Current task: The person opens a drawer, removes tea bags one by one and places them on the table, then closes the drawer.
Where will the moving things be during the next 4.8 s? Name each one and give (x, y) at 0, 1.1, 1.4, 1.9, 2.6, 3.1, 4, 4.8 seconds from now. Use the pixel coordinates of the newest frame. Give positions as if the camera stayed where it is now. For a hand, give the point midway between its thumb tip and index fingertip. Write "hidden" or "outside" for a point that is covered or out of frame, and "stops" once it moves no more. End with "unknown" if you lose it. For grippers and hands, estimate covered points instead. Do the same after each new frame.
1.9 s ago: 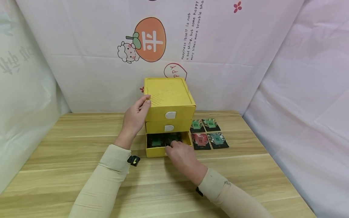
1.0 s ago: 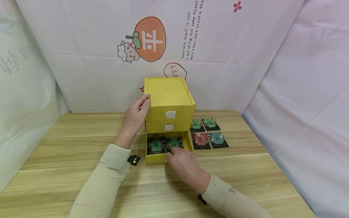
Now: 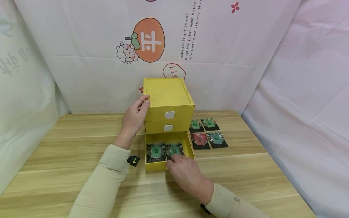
right hand: (175, 166) (176, 171) (175, 172) (175, 173) (170, 166) (174, 145) (176, 149) (176, 156)

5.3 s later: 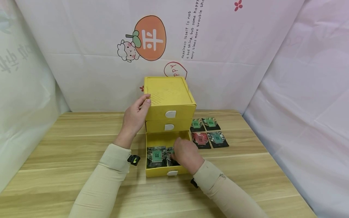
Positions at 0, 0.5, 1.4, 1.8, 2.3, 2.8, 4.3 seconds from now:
green and black tea bag: (174, 156) (176, 155) (176, 151) (177, 147) (182, 143) (192, 138) (206, 151)
right hand: (178, 154) (181, 149) (179, 142) (182, 139) (189, 136) (199, 131) (214, 144)

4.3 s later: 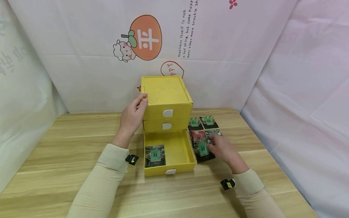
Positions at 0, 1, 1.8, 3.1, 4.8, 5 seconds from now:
green and black tea bag: (203, 150) (206, 158) (206, 158) (206, 158) hidden (206, 157)
right hand: (212, 142) (214, 152) (216, 153) (217, 155) (183, 140) (178, 142)

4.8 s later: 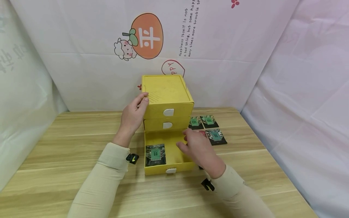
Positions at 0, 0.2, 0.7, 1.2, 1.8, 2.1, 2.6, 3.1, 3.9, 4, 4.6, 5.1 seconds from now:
green and black tea bag: (155, 154) (155, 154) (155, 154) (155, 154) (156, 155) (156, 155) (156, 155) (156, 154) (156, 153) (156, 153) (161, 149) (165, 144)
right hand: (184, 139) (179, 141) (169, 146) (168, 154) (165, 152) (164, 152) (164, 152) (163, 151) (164, 153) (166, 152) (170, 148) (175, 144)

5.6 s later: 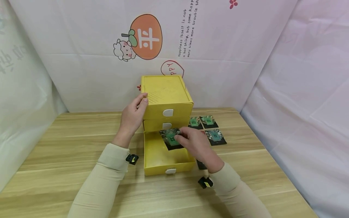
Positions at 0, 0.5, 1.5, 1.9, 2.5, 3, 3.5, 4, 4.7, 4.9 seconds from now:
green and black tea bag: (173, 139) (185, 134) (211, 132) (218, 137) (223, 147) (225, 152) (225, 154) stops
right hand: (183, 140) (196, 135) (221, 133) (227, 138) (233, 145) (234, 151) (235, 154) stops

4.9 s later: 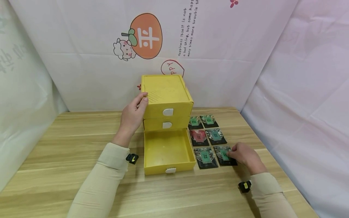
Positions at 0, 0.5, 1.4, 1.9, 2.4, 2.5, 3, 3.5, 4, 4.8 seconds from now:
right hand: (235, 156) (234, 153) (233, 146) (222, 137) (203, 138) (199, 139) (182, 151) (171, 168) (172, 169) (176, 167)

